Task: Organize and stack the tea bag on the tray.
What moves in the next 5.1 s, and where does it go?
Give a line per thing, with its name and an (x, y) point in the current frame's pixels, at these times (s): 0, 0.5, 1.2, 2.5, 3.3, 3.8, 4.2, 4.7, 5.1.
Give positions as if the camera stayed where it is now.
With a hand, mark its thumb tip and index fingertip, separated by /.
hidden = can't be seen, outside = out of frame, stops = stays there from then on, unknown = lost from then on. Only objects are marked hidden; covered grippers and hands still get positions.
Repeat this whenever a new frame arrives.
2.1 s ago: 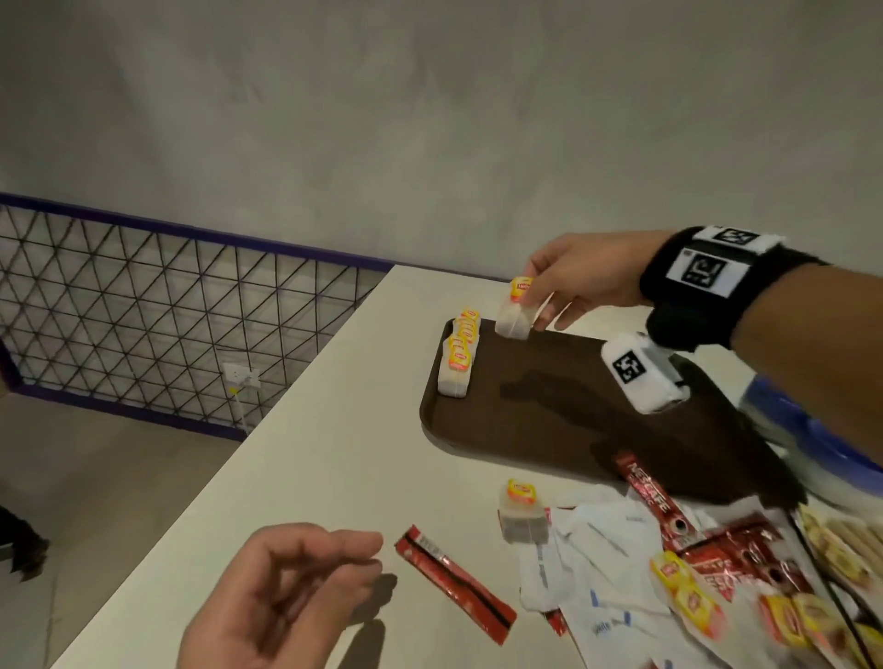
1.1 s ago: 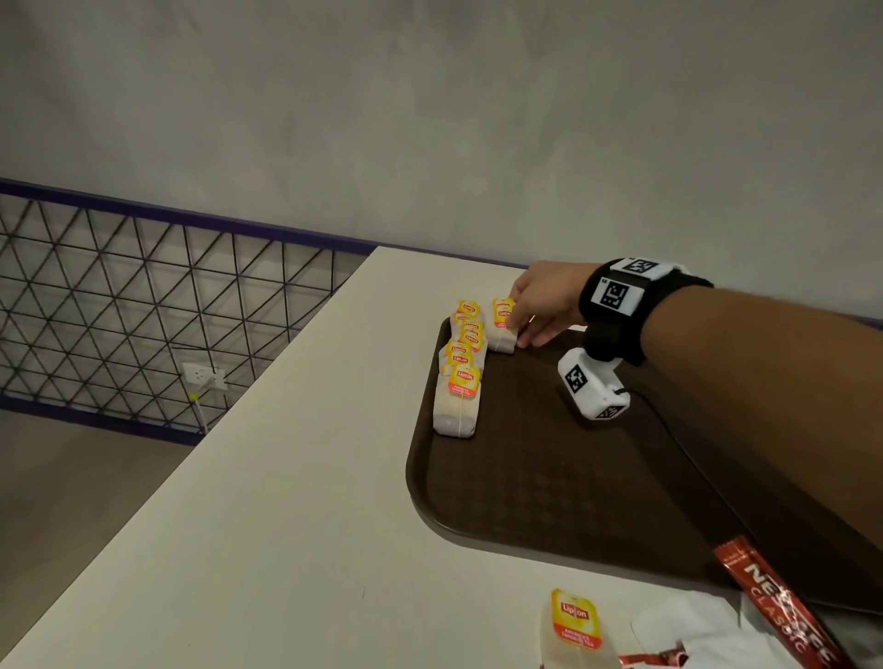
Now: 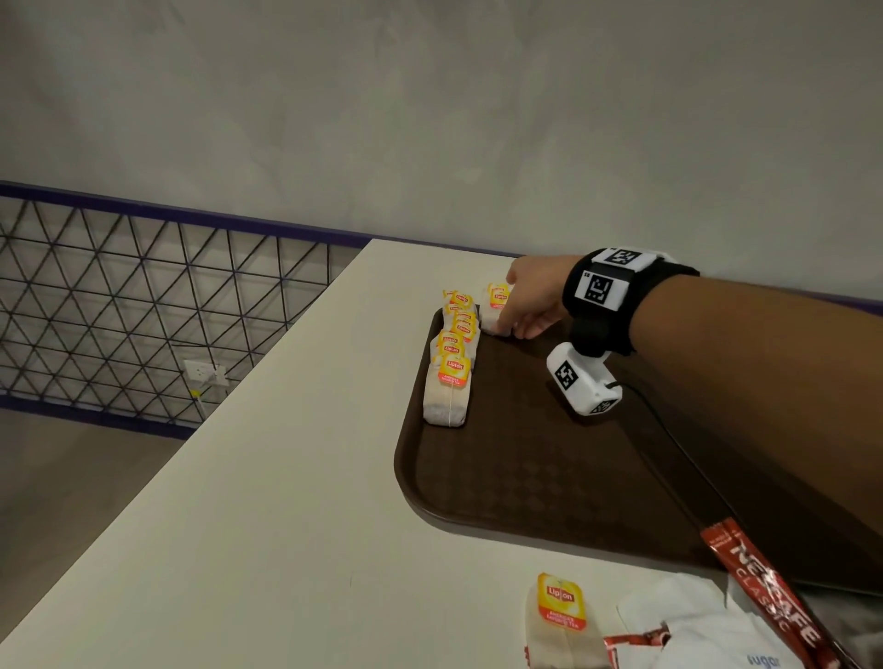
Lipton tea bag: (563, 625) (563, 625) (548, 622) outside outside outside outside outside outside

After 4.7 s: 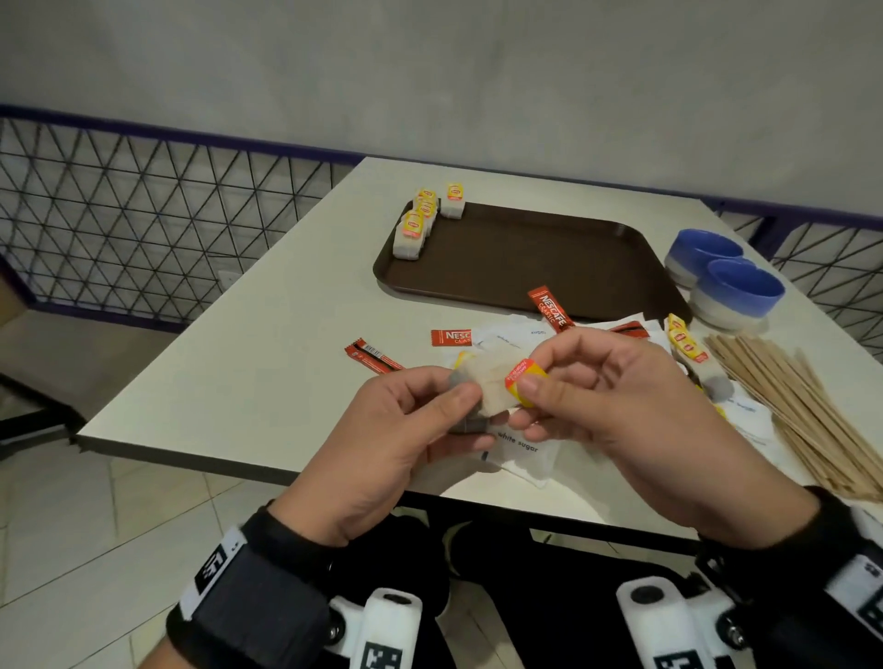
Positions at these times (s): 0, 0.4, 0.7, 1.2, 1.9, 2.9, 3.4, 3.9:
Lipton tea bag: (465, 400) (472, 399) (475, 398) (474, 390) (473, 412) (480, 418) (469, 217) hidden
Lipton tea bag: (502, 382) (509, 397) (510, 400) (514, 393) (479, 401) (486, 417) (473, 220) hidden
left hand: (468, 392)/(486, 405) (477, 397)/(486, 422) (481, 398)/(487, 423) (479, 409)/(486, 401) (464, 405)/(465, 348) (467, 401)/(472, 349) (336, 357)/(326, 298) unknown
right hand: (525, 391)/(522, 378) (545, 400)/(535, 371) (534, 397)/(527, 374) (536, 381)/(537, 331) (463, 383)/(452, 341) (480, 396)/(476, 397) (470, 198)/(467, 196) unknown

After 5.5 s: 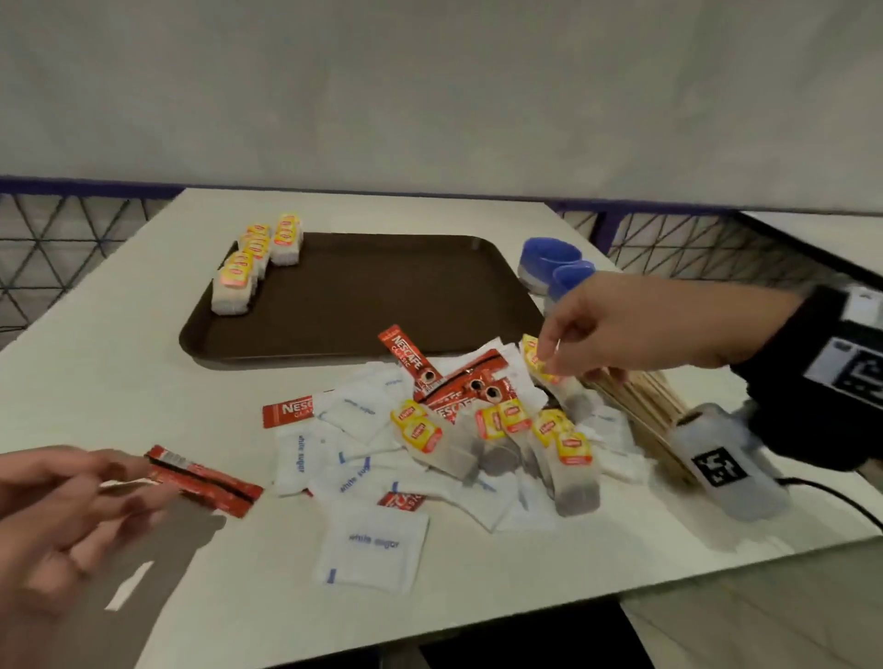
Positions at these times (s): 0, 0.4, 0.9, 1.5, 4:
small stack of Lipton tea bags: (567, 462) (568, 460) (568, 471) (556, 481) hidden
right hand: (544, 362)/(546, 370) (553, 460)/(581, 473) (558, 481)/(561, 421) (539, 480)/(552, 452) unknown

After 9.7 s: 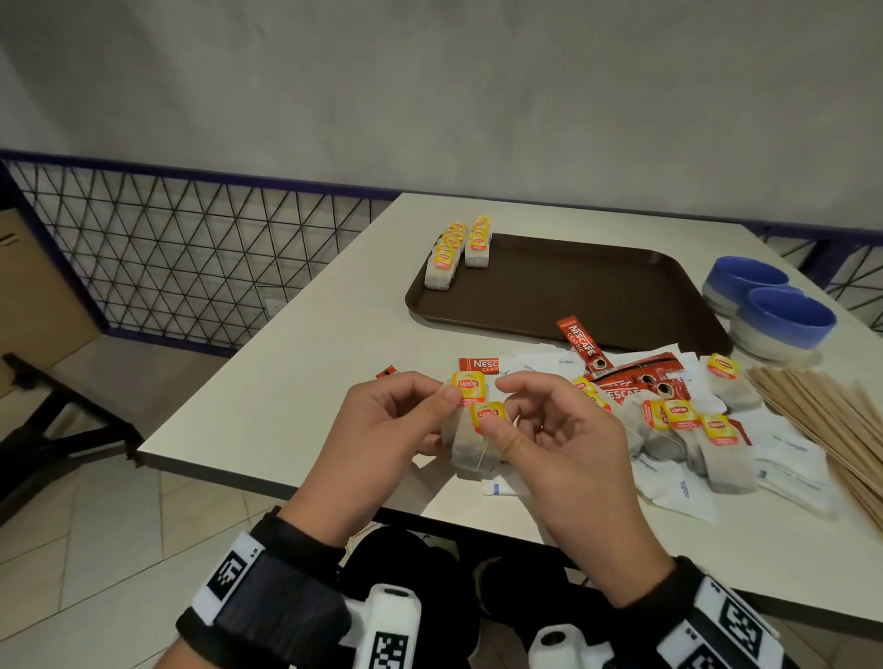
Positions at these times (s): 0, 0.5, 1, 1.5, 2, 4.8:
small stack of Lipton tea bags: (475, 426) (476, 428) (474, 435) (475, 430) (473, 428) (469, 258)
left hand: (452, 393)/(460, 409) (458, 400)/(476, 413) (467, 411)/(475, 415) (463, 409)/(475, 413) (465, 409)/(480, 407) unknown
right hand: (481, 422)/(496, 384) (485, 414)/(489, 392) (484, 411)/(488, 405) (487, 398)/(495, 371) (487, 415)/(481, 391) (651, 292)/(645, 292)

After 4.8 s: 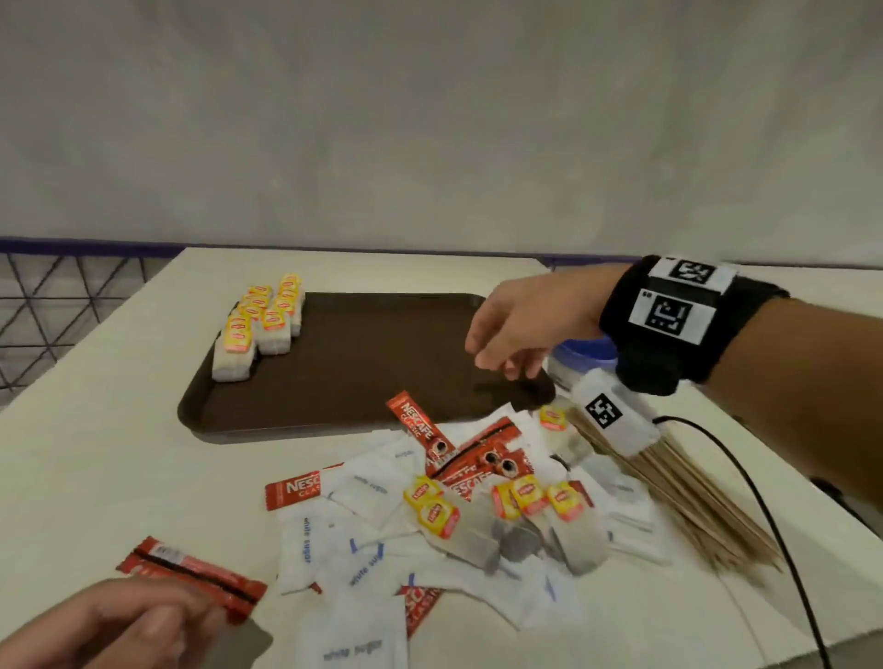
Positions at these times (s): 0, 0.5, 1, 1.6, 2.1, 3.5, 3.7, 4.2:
Lipton tea bag: (560, 433) (564, 437) (558, 444) (343, 584) (355, 602) (364, 645) (365, 647) (356, 637)
Lipton tea bag: (577, 526) (577, 526) (577, 526) hidden hidden (579, 527) (580, 534) (624, 520)
right hand: (477, 359)/(472, 357) (556, 418)/(548, 412) (574, 431)/(569, 417) (379, 570)/(379, 546) (380, 568)/(377, 552) (566, 502)/(571, 493) (574, 515)/(583, 512) (652, 546)/(653, 528)

